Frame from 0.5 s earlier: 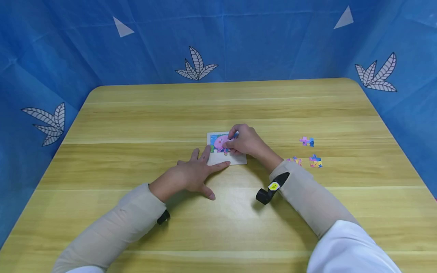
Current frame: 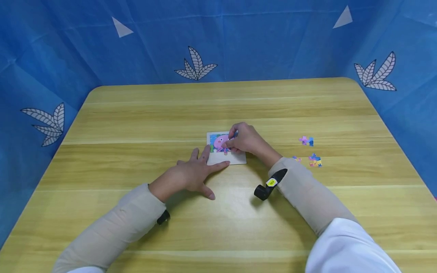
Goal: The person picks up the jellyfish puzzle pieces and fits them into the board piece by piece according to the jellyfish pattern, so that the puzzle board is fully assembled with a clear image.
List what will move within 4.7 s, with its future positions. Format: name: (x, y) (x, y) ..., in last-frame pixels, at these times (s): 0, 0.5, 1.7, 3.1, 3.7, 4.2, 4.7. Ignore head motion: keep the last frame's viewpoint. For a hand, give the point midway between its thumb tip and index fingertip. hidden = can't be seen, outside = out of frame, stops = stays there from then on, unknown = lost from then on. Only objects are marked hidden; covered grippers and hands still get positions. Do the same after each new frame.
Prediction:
pink and blue puzzle piece: (307, 141) (307, 141) hidden (305, 139) (297, 135) (270, 138) (241, 144)
right hand: (228, 143) (230, 142) (284, 132) (302, 139) (290, 136) (269, 137) (244, 142)

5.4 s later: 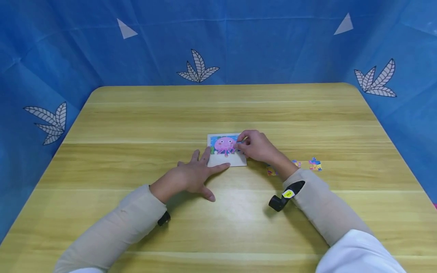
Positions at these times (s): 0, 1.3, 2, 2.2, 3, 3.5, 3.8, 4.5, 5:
yellow puzzle piece with blue tab: (271, 171) (271, 171) (271, 171) (271, 171) (271, 171) (272, 170) (271, 168) (263, 161) (247, 153)
right hand: (237, 145) (236, 142) (239, 143) (245, 144) (266, 162) (273, 169) (272, 168) (266, 157) (249, 148)

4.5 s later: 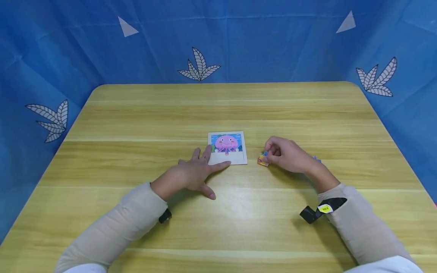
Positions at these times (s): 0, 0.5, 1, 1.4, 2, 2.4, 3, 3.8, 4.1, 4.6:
yellow puzzle piece with blue tab: (264, 159) (248, 152) (227, 152) (219, 154) (216, 157) stops
right hand: (267, 155) (250, 147) (231, 145) (221, 149) (222, 151) (219, 152) (221, 151) (223, 150) (230, 146) (268, 145)

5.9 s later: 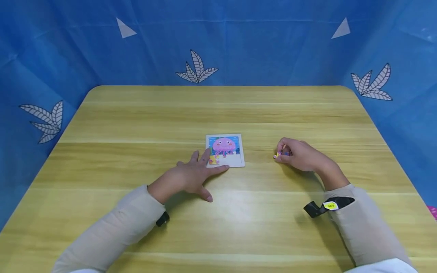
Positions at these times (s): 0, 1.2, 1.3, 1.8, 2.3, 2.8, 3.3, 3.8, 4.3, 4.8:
pink and yellow tentacle puzzle piece: (282, 154) (233, 154) (232, 154) (224, 157) stops
right hand: (279, 157) (236, 152) (234, 152) (229, 155) (226, 156) (229, 156) (230, 157) (231, 158) (254, 151) (289, 149)

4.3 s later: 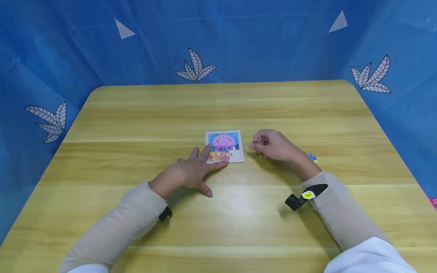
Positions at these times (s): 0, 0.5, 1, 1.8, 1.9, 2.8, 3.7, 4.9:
yellow, pink and blue corner puzzle piece: (313, 159) (313, 159) (309, 158) (300, 150) (296, 148) (260, 145) (233, 154) hidden
right hand: (253, 146) (288, 144) (305, 156) (295, 150) (292, 149) (259, 143) (230, 150) unknown

